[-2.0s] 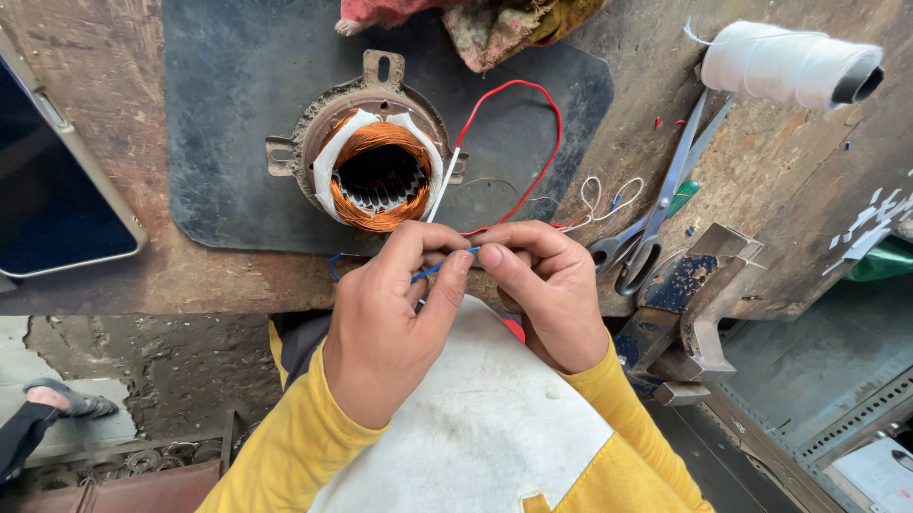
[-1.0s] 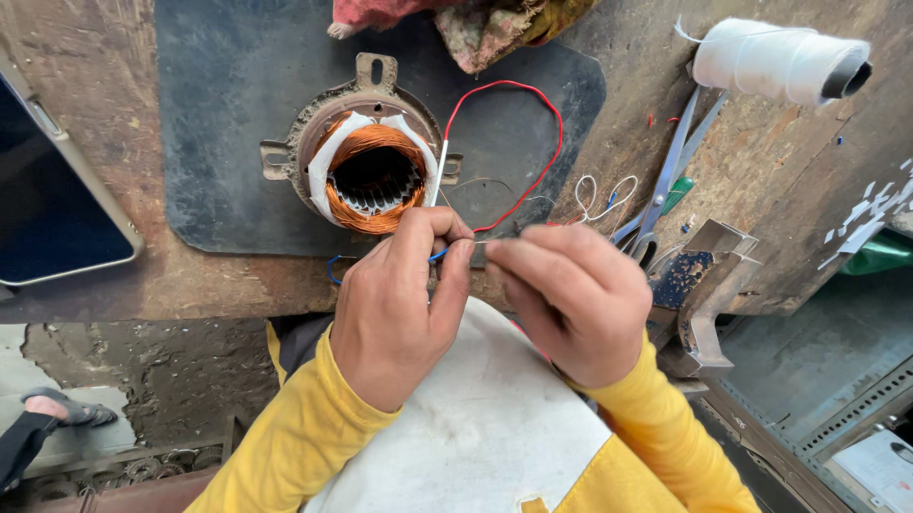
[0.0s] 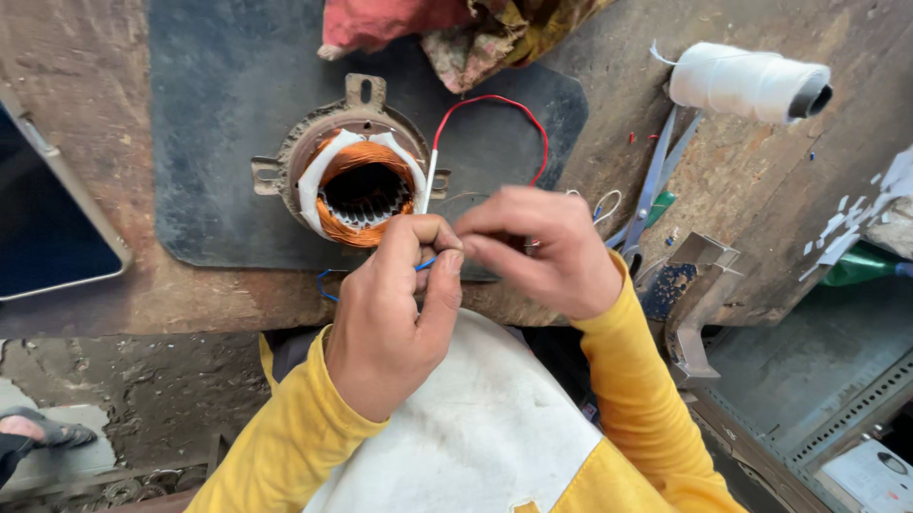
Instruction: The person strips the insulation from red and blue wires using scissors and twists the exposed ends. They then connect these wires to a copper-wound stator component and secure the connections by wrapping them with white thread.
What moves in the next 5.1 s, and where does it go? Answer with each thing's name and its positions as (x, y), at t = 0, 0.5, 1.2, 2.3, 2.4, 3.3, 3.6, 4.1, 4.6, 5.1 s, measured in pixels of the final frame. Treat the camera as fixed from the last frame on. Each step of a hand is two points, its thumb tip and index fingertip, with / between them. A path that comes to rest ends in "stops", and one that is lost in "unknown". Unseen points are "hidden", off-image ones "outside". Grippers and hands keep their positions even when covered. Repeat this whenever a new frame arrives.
blue wire: (425, 265) (429, 259) (429, 247) (410, 244) (409, 248) (416, 243) (416, 247) (416, 240) (410, 240) (405, 248)
left hand: (455, 255)/(445, 240) (457, 252)/(451, 218) (458, 241)/(442, 228) (435, 242)/(422, 225) (435, 246)/(421, 228) (442, 243)/(428, 208) (446, 247)/(440, 212) (440, 232)/(428, 216) (427, 238)/(416, 218) (428, 244)/(420, 223)
right hand: (468, 244)/(463, 225) (497, 280)/(497, 258) (481, 282)/(478, 260) (469, 241)/(471, 223) (460, 216)/(460, 202) (473, 268)/(473, 255) (476, 263)/(480, 251) (463, 268)/(468, 248) (466, 240)/(466, 223) (451, 232)/(452, 217)

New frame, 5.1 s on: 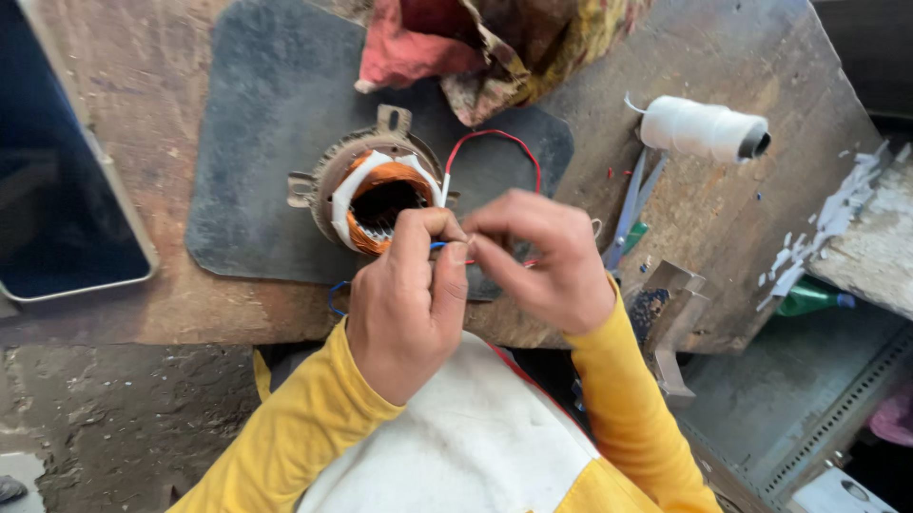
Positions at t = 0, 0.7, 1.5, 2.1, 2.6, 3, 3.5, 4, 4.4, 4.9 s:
blue wire: (437, 247) (435, 241) (449, 246) (441, 245) (446, 247) (450, 246) (450, 251) (447, 248) (449, 250) (455, 249)
left hand: (459, 241)/(453, 223) (458, 241)/(452, 212) (458, 245)/(455, 223) (459, 245)/(453, 225) (466, 248)/(458, 225) (465, 250)/(457, 234) (466, 256)/(458, 236) (466, 254)/(459, 236) (468, 254)/(459, 233) (473, 255)/(467, 239)
right hand: (474, 236)/(477, 222) (486, 270)/(484, 251) (485, 253)/(491, 240) (479, 246)/(477, 231) (480, 261)/(484, 244) (496, 240)/(491, 225) (490, 243)/(487, 229) (485, 253)/(480, 233) (491, 259)/(500, 240) (508, 245)/(495, 249)

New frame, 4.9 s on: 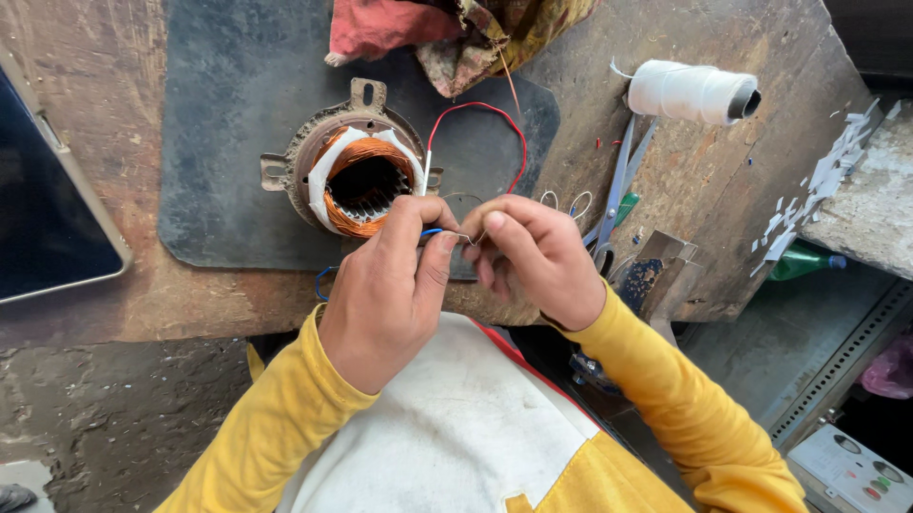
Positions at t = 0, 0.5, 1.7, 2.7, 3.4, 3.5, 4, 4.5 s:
blue wire: (431, 234) (431, 234) (426, 239) (434, 239) (429, 244) (427, 248) (448, 333) (437, 328)
black-handled scissors: (612, 209) (612, 209) (611, 214) (518, 425) (495, 396) (518, 367) (572, 217) (564, 214)
white insulating sleeve: hidden hidden (435, 354) (484, 345) (479, 356) (481, 352) (476, 343) (460, 336)
left hand: (448, 238)/(441, 222) (444, 237)/(441, 217) (461, 249)/(458, 220) (468, 234)/(460, 217) (464, 240)/(456, 225) (464, 241)/(454, 225) (459, 244)/(459, 232) (455, 243)/(456, 229)
right hand: (486, 226)/(474, 231) (460, 251)/(459, 246) (577, 247)/(625, 222) outside/(491, 466) (527, 492)/(470, 443) (520, 455)/(491, 386) (553, 286)/(595, 230) (477, 256)/(478, 235)

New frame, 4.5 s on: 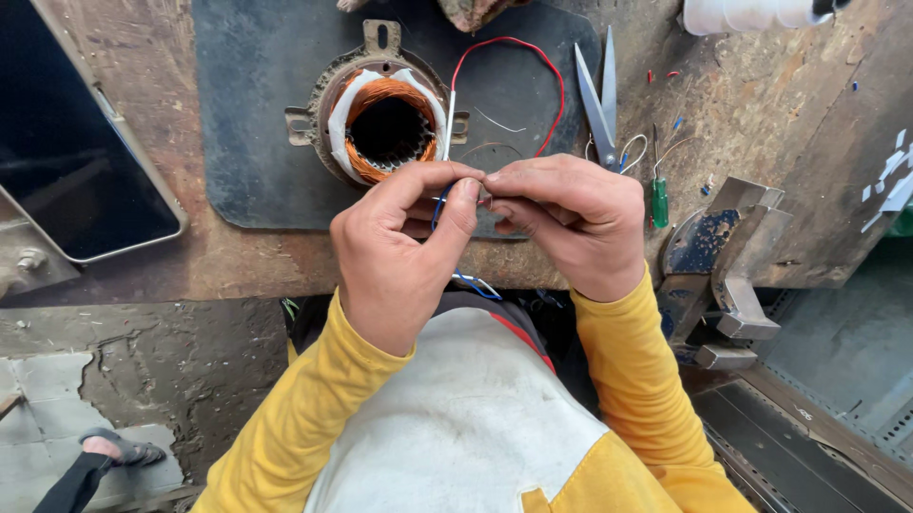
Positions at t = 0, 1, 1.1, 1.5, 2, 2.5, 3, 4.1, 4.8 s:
blue wire: (459, 278) (481, 251) (485, 251) (495, 278) (518, 271) (522, 263) (471, 264) (498, 279) (528, 241)
white insulating sleeve: hidden hidden hidden hidden (539, 268) (536, 261) hidden (520, 230) (551, 206)
white insulating sleeve: (484, 286) (459, 270) (460, 271) (467, 277) (492, 274) (496, 267) (501, 259) hidden (496, 247)
left hand: (470, 185)/(472, 171) (463, 196)/(466, 169) (461, 195)/(467, 168) (463, 200)/(452, 164) (491, 179)/(500, 159) (478, 180)/(493, 157) (468, 168)/(474, 149) (494, 314)/(487, 295) (496, 186)/(509, 116)
right hand: (502, 203)/(499, 178) (497, 197)/(501, 184) (487, 208)/(492, 194) (482, 222)/(501, 174) (529, 194)/(523, 169) (514, 175)/(505, 167) (495, 175)/(505, 147) (524, 240)/(508, 234) (530, 208)/(528, 189)

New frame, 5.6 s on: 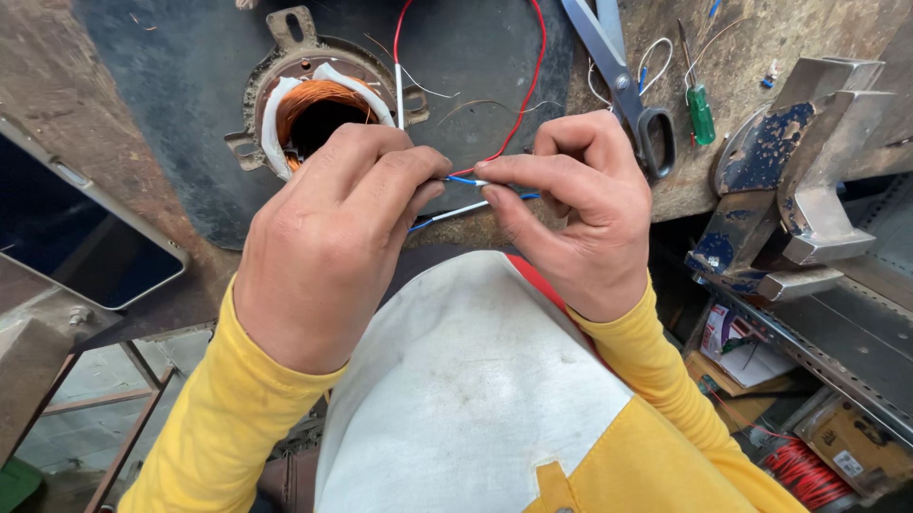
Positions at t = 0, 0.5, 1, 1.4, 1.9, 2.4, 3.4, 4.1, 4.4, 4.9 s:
blue wire: (525, 197) (495, 175) (507, 171) (508, 172) (421, 194) (417, 193) (408, 225) (497, 279) (503, 259) (460, 234)
white insulating sleeve: (488, 184) (469, 179) (467, 172) (466, 174) (468, 173) (462, 173) (447, 158) (450, 135) (458, 134) (427, 118)
white insulating sleeve: (459, 211) (450, 199) (457, 194) (453, 196) (448, 194) (451, 192) (450, 217) (450, 286) (450, 286) (444, 261)
left hand: (436, 193)/(428, 166) (445, 173)/(422, 143) (438, 174)/(422, 120) (424, 167)/(412, 136) (413, 167)/(409, 131) (415, 165)/(405, 126) (400, 184)/(387, 135) (363, 245)/(304, 227) (353, 243)/(338, 241) (381, 280)/(330, 241)
right hand: (492, 194)/(495, 167) (473, 183)/(474, 145) (472, 173)/(467, 143) (469, 172)/(465, 141) (464, 194)/(467, 148) (468, 181)/(472, 144) (458, 172)/(444, 144) (448, 190)/(425, 189) (456, 174)/(427, 182) (417, 166)/(392, 178)

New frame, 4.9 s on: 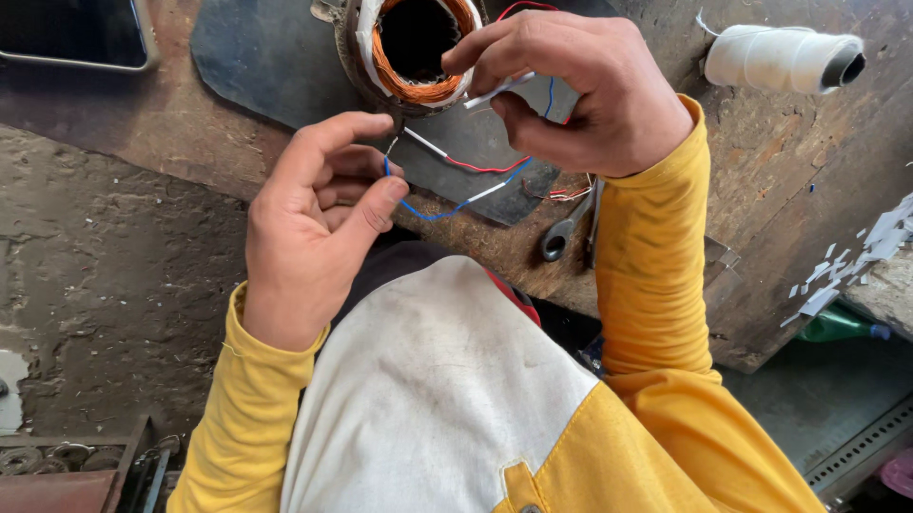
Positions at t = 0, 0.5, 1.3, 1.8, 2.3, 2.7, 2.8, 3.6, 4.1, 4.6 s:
blue wire: (511, 177) (546, 172) (557, 262) (523, 250) (485, 253) (489, 235) (490, 237) (532, 241) (530, 190) (527, 179)
white insulating sleeve: (498, 90) (503, 51) stops
white insulating sleeve: (486, 192) (524, 185) (469, 201) (435, 210) (444, 224) (451, 234) (449, 234) (522, 207) (514, 196) (471, 159)
left hand: (402, 189)/(378, 122) (410, 184)/(375, 153) (492, 279)/(525, 230) (454, 264)/(475, 229) (443, 284)/(454, 257) (445, 283)/(456, 251) (443, 282)/(456, 248) (443, 148)/(464, 113) (454, 158)/(464, 132) (444, 140)/(432, 130)
right hand: (508, 100)/(497, 88) (589, 134)/(584, 103) (541, 274)/(559, 249) (535, 221)/(509, 180) (414, 187)/(407, 144) (425, 175)/(419, 153) (426, 168)/(421, 160) (541, 229)/(543, 213) (532, 211)/(539, 200) (489, 185)/(501, 164)

